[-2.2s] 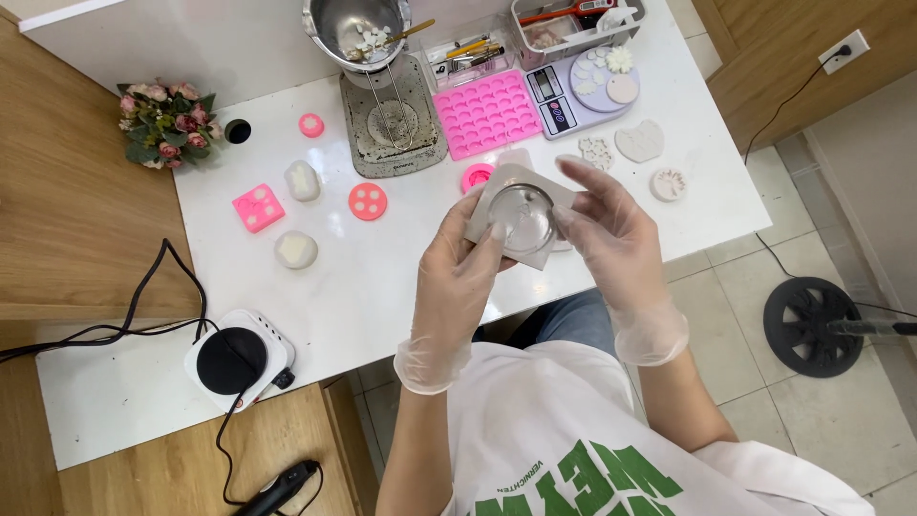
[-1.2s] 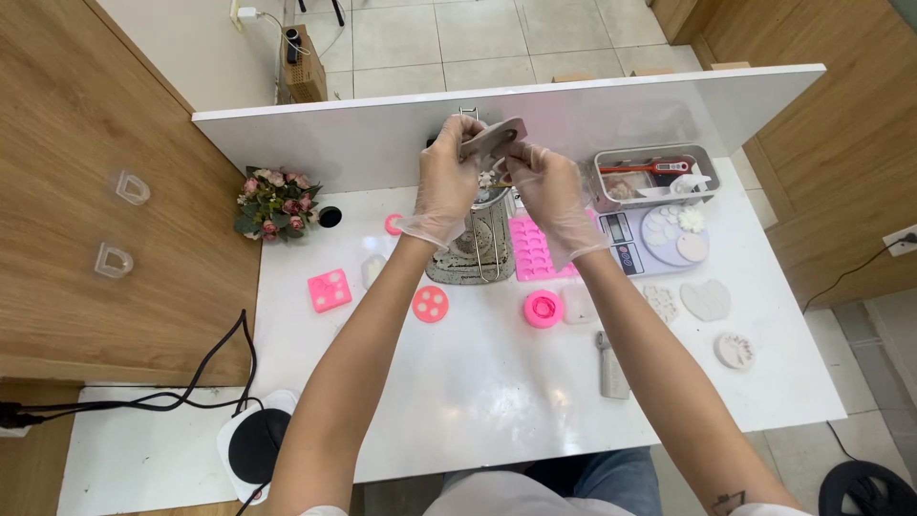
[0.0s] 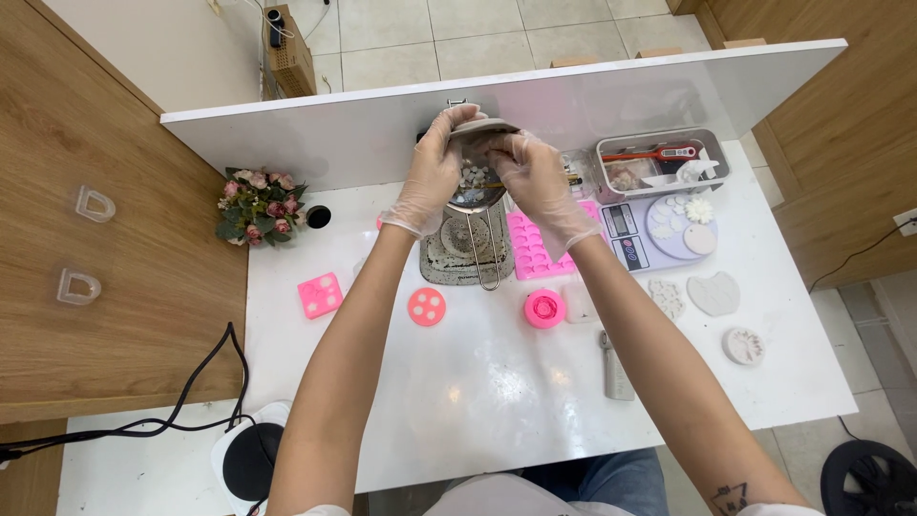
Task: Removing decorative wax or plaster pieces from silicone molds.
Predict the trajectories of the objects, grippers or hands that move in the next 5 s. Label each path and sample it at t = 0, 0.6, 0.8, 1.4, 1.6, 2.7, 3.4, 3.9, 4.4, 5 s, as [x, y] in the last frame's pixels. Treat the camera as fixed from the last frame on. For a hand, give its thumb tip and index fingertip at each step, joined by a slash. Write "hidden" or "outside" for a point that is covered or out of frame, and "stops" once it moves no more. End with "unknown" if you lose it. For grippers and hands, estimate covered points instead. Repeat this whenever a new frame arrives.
gray square silicone mold: [483, 133] [482, 138] [482, 135] [478, 135] [472, 131] [479, 141] [479, 154] [481, 153] [484, 149] [487, 147]
left hand: [458, 143]/[481, 109] [454, 143]/[477, 110] [458, 142]/[481, 110] [455, 141]/[478, 108] [454, 141]/[475, 106] [453, 131]/[458, 115] [459, 134]/[465, 123] [460, 130]/[470, 117] stops
right hand: [486, 160]/[479, 147] [496, 165]/[497, 164] [486, 163]/[484, 157] [479, 157]/[470, 148] [477, 158]/[472, 145] [485, 130]/[488, 112] [478, 141]/[490, 138] [479, 137]/[486, 128] [485, 134]/[494, 123] [483, 139]/[498, 121]

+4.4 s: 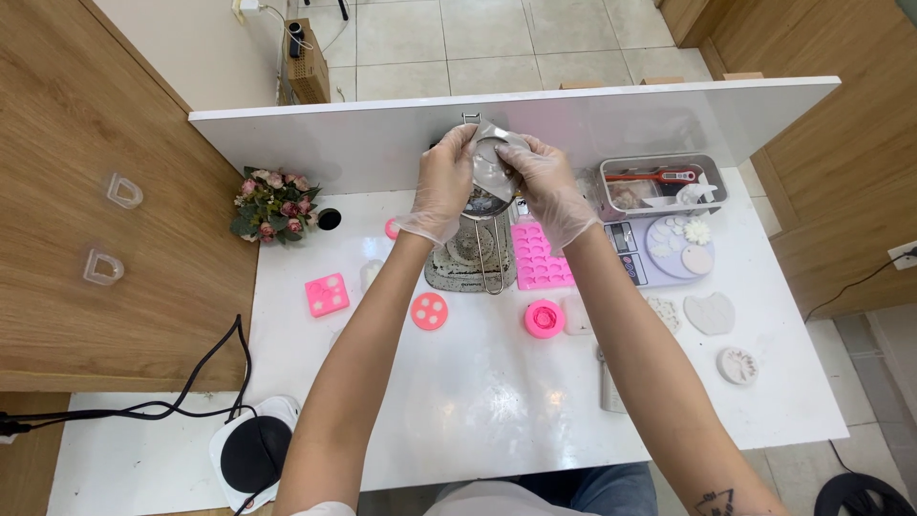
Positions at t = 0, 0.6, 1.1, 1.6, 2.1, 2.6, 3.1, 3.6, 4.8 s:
gray square silicone mold: [494, 161] [498, 159] [500, 160] [484, 169] [456, 145] [411, 159] [446, 227] [623, 385] [687, 368]
left hand: [470, 145]/[479, 129] [472, 148]/[480, 125] [476, 151]/[485, 127] [496, 158]/[488, 151] [445, 115]/[439, 110] [393, 139]/[381, 136] [414, 210]/[403, 215] [500, 318]/[475, 314] [426, 343]/[383, 327]
right hand: [497, 147]/[505, 137] [495, 152]/[509, 136] [494, 150]/[511, 138] [477, 165]/[488, 155] [488, 180]/[516, 141] [497, 201]/[504, 195] [529, 243]/[538, 236] [636, 390]/[636, 386] [711, 415]/[703, 413]

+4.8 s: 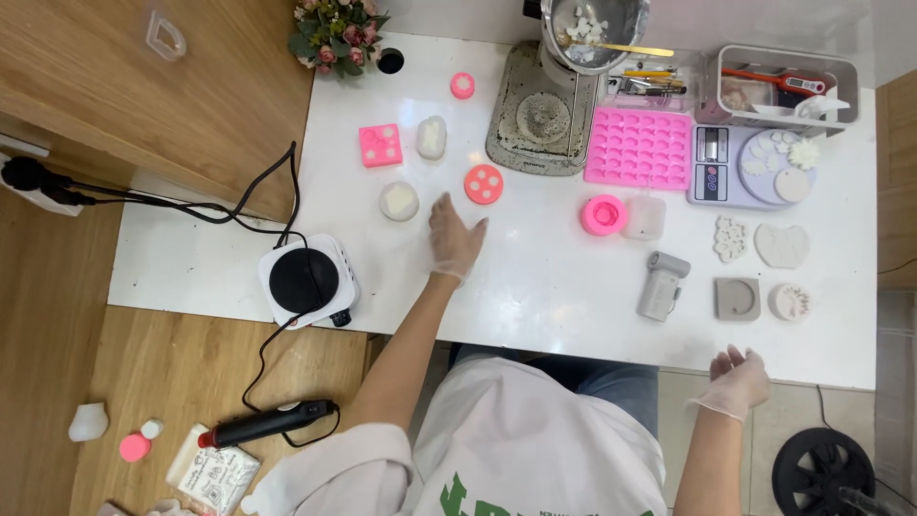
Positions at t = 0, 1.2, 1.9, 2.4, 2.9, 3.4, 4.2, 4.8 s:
round coral silicone flower mold: [483, 183] [694, 396] [721, 447] [703, 462] [697, 369] [697, 394] [681, 406] [720, 415]
small white molded rose: hidden [747, 440] outside outside hidden hidden hidden hidden
left hand: [485, 220]/[446, 194] outside/[719, 322] outside/[803, 506] outside [786, 491]/[750, 416] [771, 492]/[757, 422] [759, 492]/[751, 452] [809, 486]/[773, 467]
right hand: [753, 354]/[745, 350] [761, 376]/[726, 362] [876, 484]/[822, 483] [867, 508]/[801, 501] [860, 477]/[783, 448] [856, 448]/[791, 448] [835, 452]/[754, 452] [869, 444]/[795, 409]

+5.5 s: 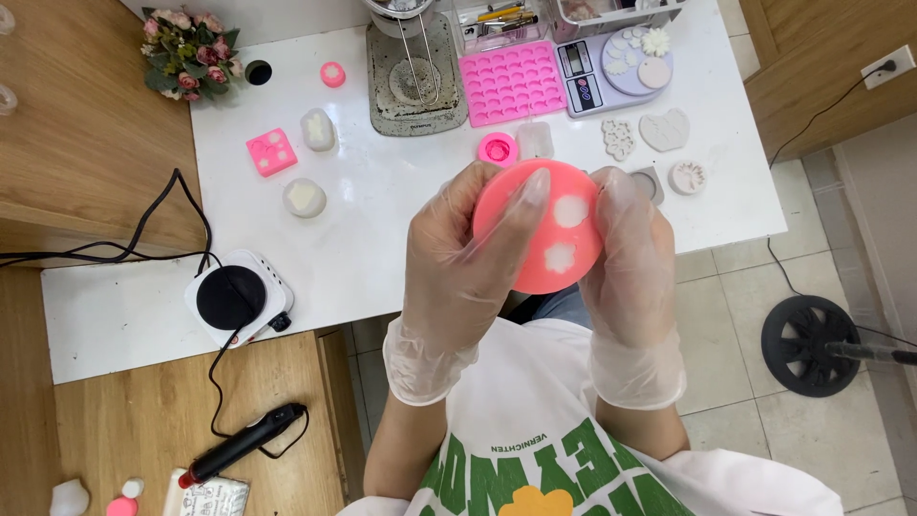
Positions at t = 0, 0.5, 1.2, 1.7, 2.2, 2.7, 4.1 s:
round coral silicone flower mold: [539, 226] [541, 192] [539, 201] [555, 221] [544, 224] [533, 217] [548, 192]
left hand: [539, 201]/[540, 201] [549, 218]/[539, 174] [543, 226]/[538, 191] [551, 218]/[549, 211] [549, 215]/[536, 212] [527, 177]/[523, 186] [503, 182]/[523, 204]
right hand: [624, 179]/[577, 205] [618, 161]/[578, 182] [614, 157]/[561, 174] [616, 164]/[590, 181] [601, 169]/[579, 186] [550, 226]/[552, 196] [558, 177]/[557, 167]

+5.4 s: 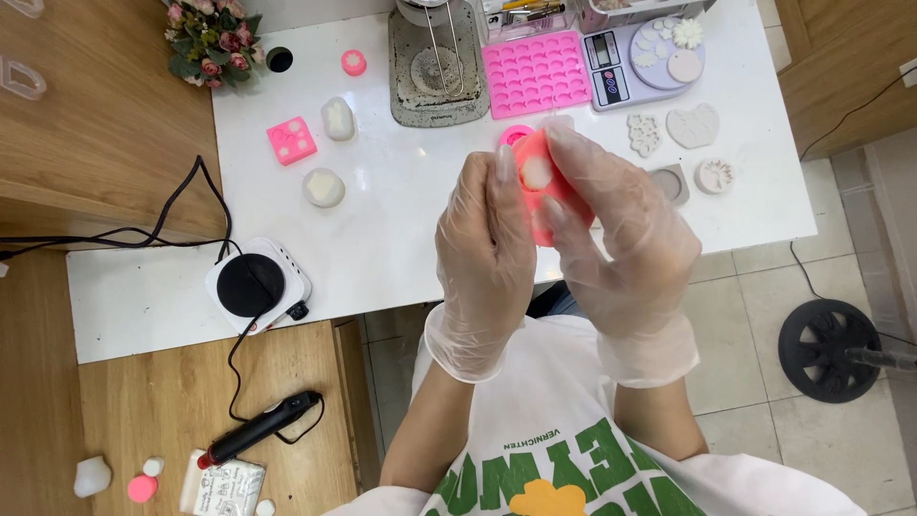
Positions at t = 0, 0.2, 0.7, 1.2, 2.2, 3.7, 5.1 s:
round coral silicone flower mold: [552, 186] [556, 195] [558, 203] [567, 188] [545, 152] [533, 157] [532, 171]
small white molded rose: [536, 172] [546, 175] [556, 176] [555, 173] [535, 172] [534, 186] [553, 202]
left hand: [509, 171]/[522, 182] [519, 173]/[527, 193] [532, 176]/[536, 185] [529, 171]/[538, 186] [506, 157]/[531, 179] [493, 176]/[517, 195] [525, 185]/[531, 208]
right hand: [541, 191]/[565, 137] [541, 207]/[567, 143] [547, 197]/[570, 149] [550, 194]/[593, 126] [523, 201]/[556, 147] [519, 227]/[562, 158] [538, 232]/[575, 166]

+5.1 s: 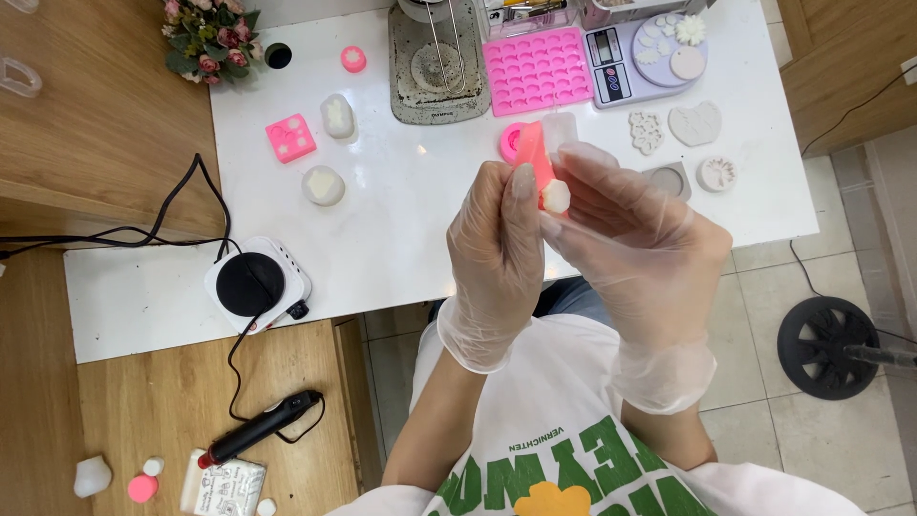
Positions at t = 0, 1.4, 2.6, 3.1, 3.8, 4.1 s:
round coral silicone flower mold: [534, 165] [520, 156] [515, 150] [478, 148] [477, 138] [478, 137]
small white molded rose: [556, 196] [567, 157] [670, 128] [664, 94] [640, 88] [640, 87]
left hand: [527, 179]/[533, 202] [497, 154]/[508, 187] [475, 137]/[503, 162] [446, 135]/[467, 162] [446, 124]/[465, 147] [447, 122]/[468, 146]
right hand: [540, 227]/[578, 160] [591, 152]/[581, 124] [663, 138]/[677, 118] [656, 101]/[669, 91] [635, 94]/[647, 85] [633, 93]/[651, 83]

